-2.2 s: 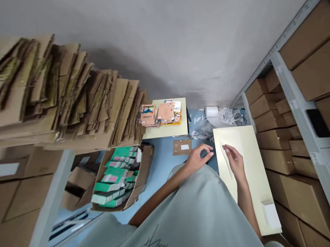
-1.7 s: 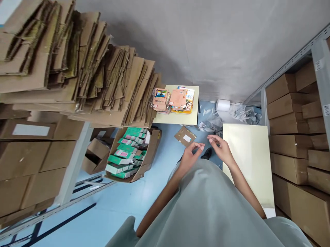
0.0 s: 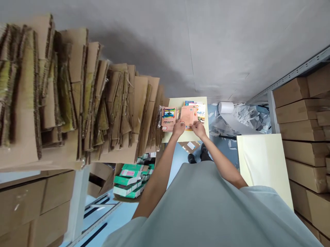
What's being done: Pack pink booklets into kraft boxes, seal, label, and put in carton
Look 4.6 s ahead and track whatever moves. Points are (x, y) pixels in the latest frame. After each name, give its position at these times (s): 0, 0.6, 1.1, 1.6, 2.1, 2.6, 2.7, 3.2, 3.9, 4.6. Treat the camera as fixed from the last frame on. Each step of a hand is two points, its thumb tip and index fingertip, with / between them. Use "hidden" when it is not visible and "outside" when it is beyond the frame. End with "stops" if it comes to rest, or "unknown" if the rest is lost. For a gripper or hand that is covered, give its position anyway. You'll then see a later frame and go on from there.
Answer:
pink booklet: (188, 116) (195, 127) (251, 187) (287, 212) (311, 211) (317, 205) (316, 202) (316, 207) outside outside
left hand: (184, 123)/(183, 120) (189, 138)/(186, 133) (245, 194)/(240, 186) (296, 211)/(292, 203) (322, 206)/(306, 194) (329, 200)/(316, 190) (329, 199)/(315, 188) (322, 215)/(308, 199) outside outside
right hand: (190, 125)/(191, 123) (201, 140)/(201, 138) (255, 205)/(251, 196) (313, 231)/(299, 214) outside/(327, 219) outside/(328, 216) outside/(326, 214) outside/(323, 213) outside outside

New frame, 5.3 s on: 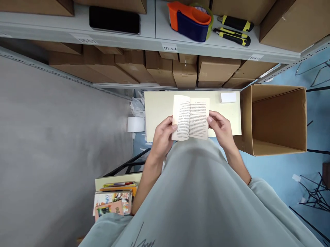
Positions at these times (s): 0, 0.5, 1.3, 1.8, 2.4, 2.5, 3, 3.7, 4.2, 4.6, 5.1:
pink booklet: (190, 118) (187, 118) (189, 118) (188, 113) (184, 119) (184, 120) (186, 121) (193, 116) (190, 121) (188, 127) (190, 126)
left hand: (179, 124)/(179, 124) (170, 125)/(176, 120) (193, 128)/(187, 123) (175, 119)/(179, 114) (180, 122)/(187, 114) (177, 120)/(187, 115) (179, 122)/(180, 120) (194, 128)/(190, 117) (184, 125)/(183, 124) (176, 125)/(179, 125) (179, 123)/(179, 123)
right hand: (207, 118)/(201, 112) (208, 116)/(201, 110) (191, 120)/(191, 114) (206, 111)/(201, 109) (190, 122)/(185, 119) (190, 121)/(188, 118) (194, 120)/(198, 121) (196, 119)/(194, 116) (195, 124)/(194, 120) (195, 126)/(196, 127) (197, 123)/(197, 121)

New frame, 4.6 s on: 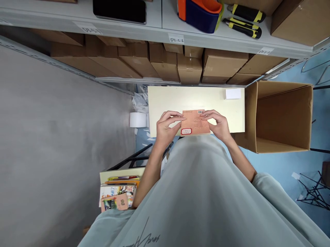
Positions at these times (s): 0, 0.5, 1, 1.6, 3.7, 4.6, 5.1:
pink booklet: (195, 122) (196, 122) (190, 105) (199, 108) (156, 97) stops
left hand: (183, 120)/(185, 120) (185, 118)/(185, 118) (189, 110)/(186, 110) (191, 108)/(191, 108) unknown
right hand: (202, 121)/(203, 122) (204, 118)/(203, 116) (197, 112)/(198, 106) (206, 108)/(200, 108) (161, 100)/(161, 96) (202, 116)/(206, 117) (198, 114)/(198, 114)

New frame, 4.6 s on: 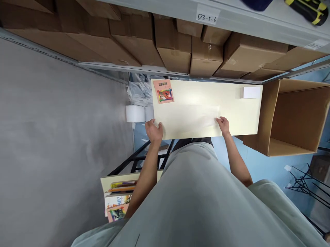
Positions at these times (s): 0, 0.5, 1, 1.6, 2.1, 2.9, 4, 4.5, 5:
pink booklet: (163, 91) (163, 91) (163, 91) (163, 91) (163, 91) (163, 91) (170, 89) (227, 121) (237, 116)
translucent white foam wrap sheet: (187, 121) (186, 117) (214, 117) (215, 119) (211, 118) (203, 117) stops
left hand: (160, 124)/(156, 120) (153, 122)/(154, 122) (180, 122)/(178, 122) (196, 121)/(197, 122) (197, 124)/(198, 122) (195, 125)/(196, 122) (165, 94)/(165, 93) (223, 123)/(221, 124) (231, 120)/(232, 120)
right hand: (216, 117)/(219, 118) (216, 116)/(213, 116) (257, 116)/(251, 118) (249, 117)/(247, 120) (226, 119)/(224, 119) (205, 121)/(205, 121) (175, 99)/(176, 94) (232, 121)/(230, 121) (243, 117)/(241, 116)

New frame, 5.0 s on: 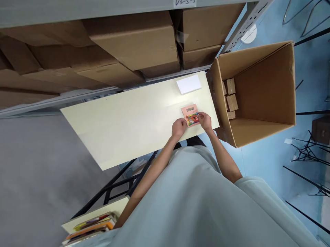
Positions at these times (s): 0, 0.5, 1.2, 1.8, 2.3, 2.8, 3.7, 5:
pink booklet: (191, 115) (191, 115) (191, 115) (176, 117) (176, 120) (174, 120) (160, 124) (139, 132)
translucent white foam wrap sheet: (157, 130) (158, 131) (154, 130) (140, 134) (139, 133) (138, 134) (131, 136) (119, 140)
left hand: (184, 123)/(186, 122) (185, 120)/(185, 121) (185, 120)/(186, 121) (176, 119)/(177, 121) (167, 122)/(170, 122) (167, 122)/(169, 117) (153, 126)/(158, 128) (140, 135)/(141, 135)
right hand: (197, 115)/(196, 114) (200, 113)/(200, 112) (201, 112)/(201, 113) (177, 123)/(175, 122) (184, 118)/(184, 115) (180, 119)/(180, 117) (170, 123)/(170, 120) (156, 131)/(157, 128)

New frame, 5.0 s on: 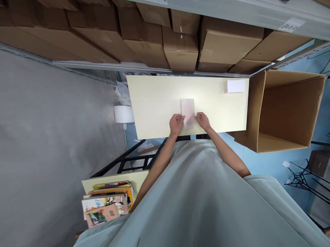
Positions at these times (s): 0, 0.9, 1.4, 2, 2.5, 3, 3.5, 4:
pink booklet: (188, 113) (176, 115) (184, 114) (211, 112) (214, 111) (220, 112) stops
translucent white foam wrap sheet: (165, 116) (151, 117) (158, 116) (186, 114) (189, 113) (195, 115) (199, 118) (199, 118)
left hand: (184, 116)/(182, 116) (173, 116)/(175, 114) (176, 117)/(176, 115) (204, 113)/(204, 111) (211, 117)/(210, 113) (214, 108)/(215, 103) (253, 20)/(261, 0) (244, 28)/(252, 15)
right hand: (196, 117)/(196, 115) (177, 117)/(178, 115) (185, 116)/(186, 117) (215, 114)/(214, 113) (220, 114)/(219, 114) (229, 107)/(228, 107) (273, 2)/outside (264, 3)/outside

